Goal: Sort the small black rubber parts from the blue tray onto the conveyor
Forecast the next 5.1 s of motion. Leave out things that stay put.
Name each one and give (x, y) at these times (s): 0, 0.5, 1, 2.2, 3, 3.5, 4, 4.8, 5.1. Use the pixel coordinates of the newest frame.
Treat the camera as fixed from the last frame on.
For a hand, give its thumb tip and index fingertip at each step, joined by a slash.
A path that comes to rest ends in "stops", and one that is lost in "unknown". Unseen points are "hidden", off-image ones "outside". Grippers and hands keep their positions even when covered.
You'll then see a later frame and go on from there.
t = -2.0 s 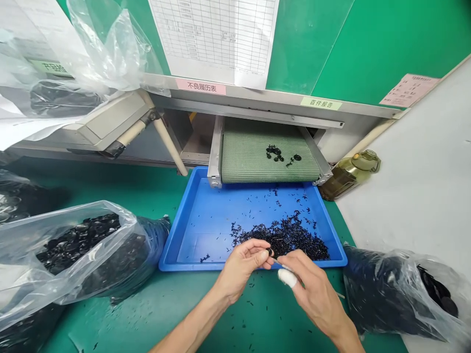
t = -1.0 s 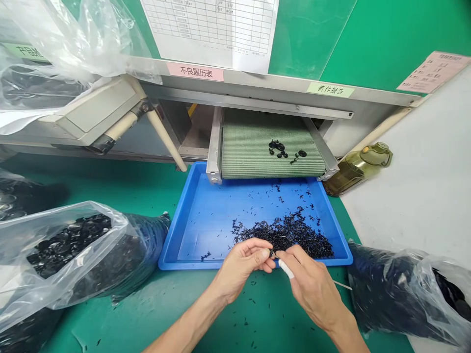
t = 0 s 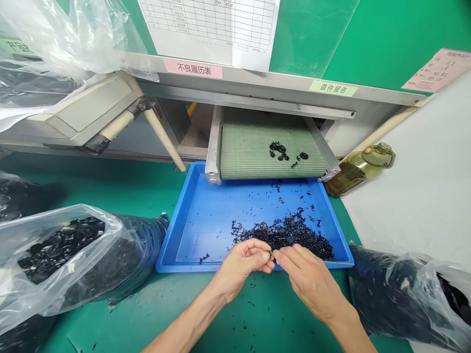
thin metal pick tool with white grip: (312, 259) hidden hidden (312, 227) hidden hidden (311, 224) hidden hidden
small black rubber part: (271, 255) (266, 231) hidden hidden hidden hidden hidden hidden hidden
small black rubber part: (298, 158) (298, 158) (296, 158) (276, 216) hidden hidden hidden hidden hidden
small black rubber part: (280, 158) (280, 158) (280, 158) (280, 158) (284, 164) (267, 200) (273, 204) hidden hidden
round black rubber disc: (304, 156) (304, 156) (304, 156) (304, 156) (304, 156) (304, 156) (304, 156) (290, 160) (272, 188)
left hand: (271, 255)/(270, 251) (269, 230)/(266, 230) (260, 210)/(263, 213) (274, 216)/(272, 216) (266, 201)/(266, 202) (268, 203)/(269, 208) (272, 207)/(273, 209) (269, 203)/(266, 201) (269, 196)/(273, 198)
right hand: (290, 263)/(273, 257) (303, 211)/(294, 203) (293, 172)/(284, 168) (287, 225)/(277, 228) (283, 176)/(278, 171) (289, 217)/(274, 204) (286, 218)/(275, 218) (292, 171)/(285, 165) (279, 202)/(270, 198)

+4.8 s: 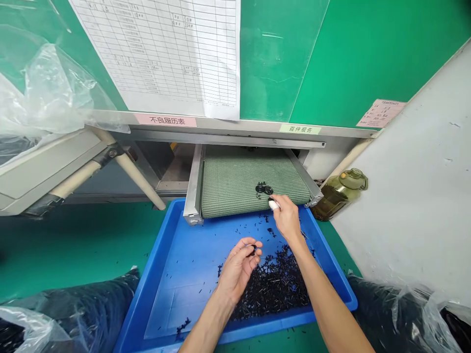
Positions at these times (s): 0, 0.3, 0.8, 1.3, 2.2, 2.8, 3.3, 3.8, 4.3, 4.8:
thin metal pick tool with white grip: hidden hidden (304, 273) (304, 270) (299, 245) (279, 272) (303, 281) (299, 277) (305, 285) hidden
round black rubber disc: (272, 200) (253, 240) (256, 268) (261, 271) hidden hidden hidden hidden hidden hidden
round black rubber disc: hidden hidden hidden hidden (271, 229) (261, 270) (260, 277) (257, 280) (259, 281) (258, 274)
left hand: (256, 245)/(254, 243) (255, 238)/(261, 239) (259, 260)/(265, 256) (262, 264)/(267, 265) (256, 264)/(259, 261) (259, 269)/(261, 271) (258, 272)/(261, 273) (256, 274)/(260, 275) (257, 280)/(258, 277) (258, 276)/(256, 277)
right hand: (277, 204)/(269, 197) (267, 243)/(257, 239) (283, 270)/(266, 263) (277, 269)/(268, 270) (279, 234)/(269, 228) (268, 271)/(261, 269) (285, 283)/(264, 277) (283, 281)/(261, 280) (278, 284)/(262, 282) (276, 277)/(261, 270)

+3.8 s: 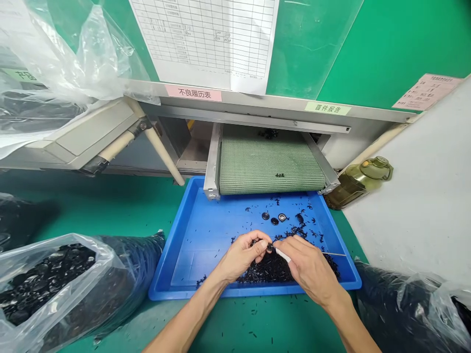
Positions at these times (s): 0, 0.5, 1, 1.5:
round black rubber disc: (269, 248) (271, 249) (270, 245) (251, 237)
left hand: (269, 242)/(272, 245) (270, 248)/(270, 247) (272, 244)/(269, 246) (260, 241)/(260, 236)

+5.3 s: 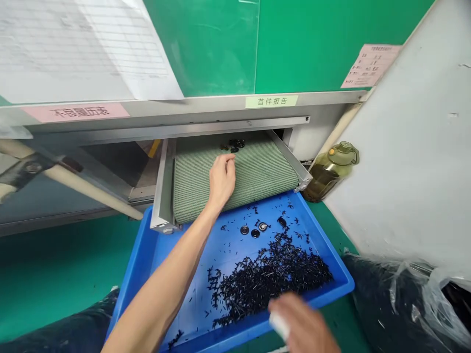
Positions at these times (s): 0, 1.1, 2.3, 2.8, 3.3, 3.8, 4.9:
round black rubber disc: (244, 230) (244, 230) (241, 263) hidden hidden hidden hidden
round black rubber disc: (255, 233) (255, 233) (254, 239) (236, 276) (239, 276) (233, 276) hidden
black rubber disc with shiny ring: (263, 227) (263, 227) (263, 227) (263, 227) (263, 227) (260, 224) (248, 266)
left hand: (231, 163)/(237, 159) (235, 270)/(240, 282) (232, 265)/(232, 262) (231, 269)/(236, 270) (236, 270)/(242, 274) (231, 266)/(235, 264) (251, 277)/(246, 287)
right hand: (295, 287)/(275, 278) (245, 273)/(235, 274) (261, 245)/(251, 238) (245, 277)/(233, 279) (244, 272)/(237, 276) (267, 231)/(260, 229) (273, 272)/(259, 266)

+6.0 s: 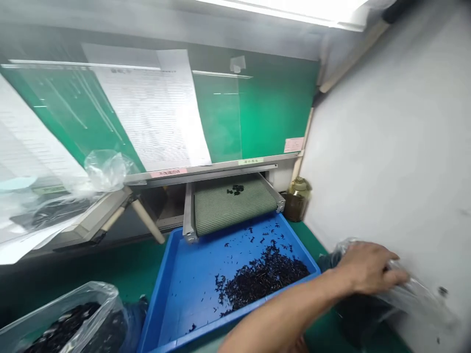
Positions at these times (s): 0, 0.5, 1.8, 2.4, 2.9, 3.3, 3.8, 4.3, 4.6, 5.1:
round black rubber disc: hidden hidden (246, 200) (226, 243) (228, 246) (229, 252) (226, 253) stops
round black rubber disc: hidden hidden (232, 191) (232, 191) (232, 191) (232, 191) (231, 189) (215, 232) (221, 240) (221, 236)
left hand: (407, 274)/(406, 265) (224, 240)/(227, 242) (223, 239)/(229, 243) (224, 240)/(232, 245) (224, 240)/(232, 240) (231, 241)/(235, 244) (228, 241)/(232, 244) (218, 237)/(227, 241) (226, 239)/(231, 245) (225, 237)/(231, 238)

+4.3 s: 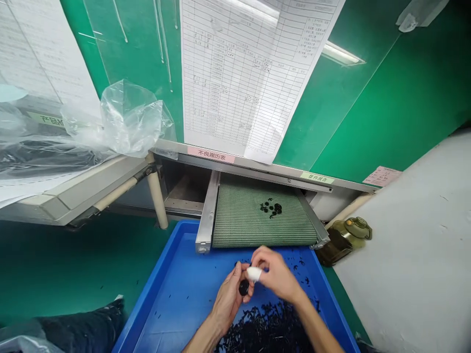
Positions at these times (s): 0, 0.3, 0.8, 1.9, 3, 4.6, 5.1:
round black rubber disc: (250, 265) (251, 276) (254, 271) (252, 274) hidden hidden hidden
left hand: (243, 263)/(250, 270) (250, 269)/(252, 277) (251, 267)/(254, 267) (257, 273)/(256, 273) (286, 334)/(280, 341) outside (363, 298)/(373, 293)
right hand: (256, 265)/(256, 263) (261, 284)/(251, 280) (287, 227)/(275, 215) (275, 275)/(261, 270) (281, 319)/(271, 318) unknown

